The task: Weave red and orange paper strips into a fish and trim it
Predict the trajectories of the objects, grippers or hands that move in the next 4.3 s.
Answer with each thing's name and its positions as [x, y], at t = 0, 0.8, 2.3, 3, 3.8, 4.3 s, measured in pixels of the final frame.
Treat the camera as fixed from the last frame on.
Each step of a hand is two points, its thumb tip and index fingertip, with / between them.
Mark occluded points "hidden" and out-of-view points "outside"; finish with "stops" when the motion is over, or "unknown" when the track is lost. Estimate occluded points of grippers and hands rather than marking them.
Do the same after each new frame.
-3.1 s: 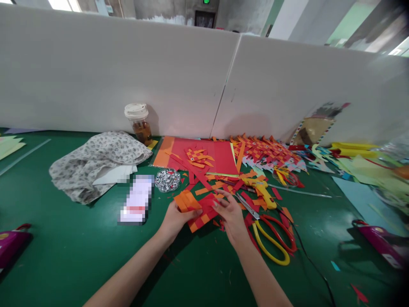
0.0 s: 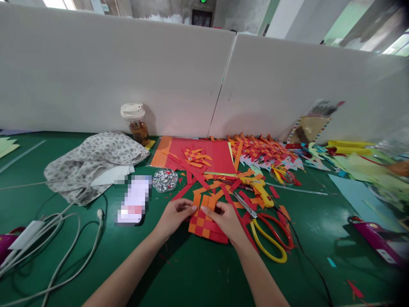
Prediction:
left hand: [199, 207]/[196, 209] [201, 211]/[197, 210] [201, 211]/[197, 212] [203, 215]/[200, 219] [205, 217]/[201, 223] [203, 214]/[203, 214]
right hand: [203, 208]/[200, 205] [203, 210]/[201, 204] [209, 207]/[211, 197] [208, 208]/[210, 197] [206, 209]/[207, 200] [214, 207]/[215, 195]

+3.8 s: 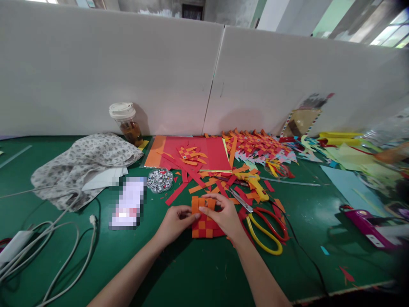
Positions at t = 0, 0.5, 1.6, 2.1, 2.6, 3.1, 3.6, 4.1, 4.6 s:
red and orange woven paper piece: [206, 220] [203, 216] [201, 220] [198, 216] [194, 214] [193, 212] [191, 208] stops
left hand: [200, 215]/[197, 221] [198, 212]/[199, 212] [200, 214]/[202, 210] [198, 211]/[199, 207] [196, 208]/[194, 205] [194, 206]/[195, 201] [191, 203]/[189, 199] [196, 208]/[192, 196] [194, 205]/[190, 196]
right hand: [201, 207]/[203, 198] [209, 204]/[210, 192] [204, 205]/[205, 197] [202, 207]/[203, 196] [199, 213]/[201, 197] [203, 206]/[206, 192] [202, 208]/[208, 189] [204, 204]/[212, 187] [201, 207]/[208, 188]

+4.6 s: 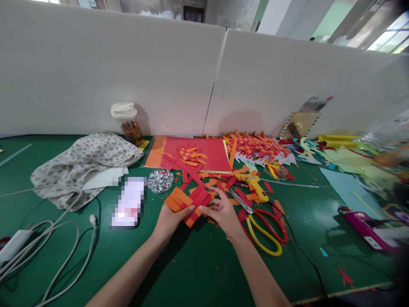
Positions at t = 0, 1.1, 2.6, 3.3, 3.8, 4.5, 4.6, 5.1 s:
red and orange woven paper piece: [190, 206] [192, 205] [200, 211] [204, 214] [206, 219] [210, 229] stops
left hand: [195, 205]/[191, 196] [198, 211]/[193, 198] [194, 206]/[193, 204] [195, 208]/[190, 203] [197, 210]/[193, 211] [199, 215]/[198, 218] [200, 215]/[199, 217] [200, 222]/[198, 215]
right hand: [201, 207]/[208, 189] [199, 211]/[203, 195] [203, 205]/[207, 196] [202, 209]/[203, 209] [201, 210]/[198, 204] [201, 209]/[213, 217] stops

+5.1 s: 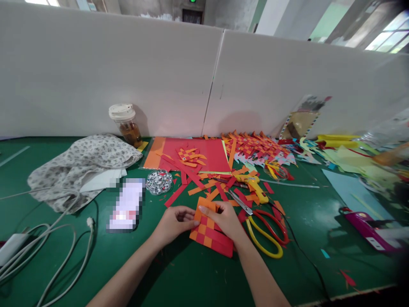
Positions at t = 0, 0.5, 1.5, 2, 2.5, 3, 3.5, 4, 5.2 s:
red and orange woven paper piece: [210, 229] [205, 221] [203, 222] [199, 219] [196, 222] [192, 214] [193, 214] [192, 211] [191, 208]
left hand: [199, 224]/[197, 217] [196, 215]/[194, 214] [200, 220]/[201, 213] [199, 218]/[199, 209] [197, 213]/[195, 215] [192, 206]/[191, 204] [195, 210]/[192, 205] [194, 209]/[189, 201] [192, 207]/[186, 201]
right hand: [201, 208]/[211, 216] [202, 210]/[202, 209] [202, 208]/[204, 204] [200, 210]/[202, 200] [199, 215]/[200, 201] [201, 212]/[205, 194] [203, 208]/[207, 194] [203, 207]/[210, 190] [199, 209]/[205, 193]

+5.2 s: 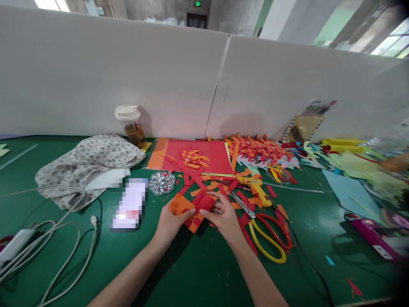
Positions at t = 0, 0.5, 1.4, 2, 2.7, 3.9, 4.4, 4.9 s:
red and orange woven paper piece: [194, 210] [194, 209] [195, 210] [199, 212] [202, 218] [202, 217] [205, 230] [209, 219]
left hand: [195, 209]/[189, 202] [194, 208]/[189, 202] [196, 209]/[191, 206] [198, 210]/[193, 205] [199, 213]/[193, 210] [199, 212]/[190, 200] [202, 226]/[197, 208] [201, 216]/[192, 201]
right hand: [202, 210]/[208, 194] [203, 209]/[208, 197] [202, 207]/[213, 206] [205, 206]/[213, 196] [208, 205]/[215, 195] [206, 209]/[212, 198] [203, 217]/[204, 201] [207, 208]/[212, 197]

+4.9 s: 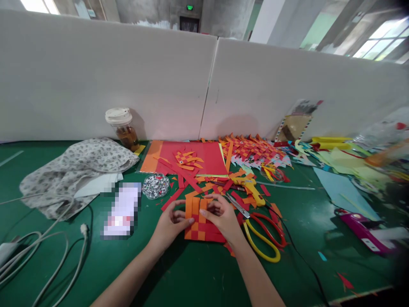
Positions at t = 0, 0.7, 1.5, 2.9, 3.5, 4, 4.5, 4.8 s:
red and orange woven paper piece: [203, 222] [205, 228] [205, 233] [205, 234] [202, 231] [198, 224] stops
left hand: [195, 219]/[186, 204] [196, 222]/[191, 213] [195, 221]/[193, 225] [200, 227]/[198, 229] [197, 223]/[195, 227] [194, 217]/[194, 211] stops

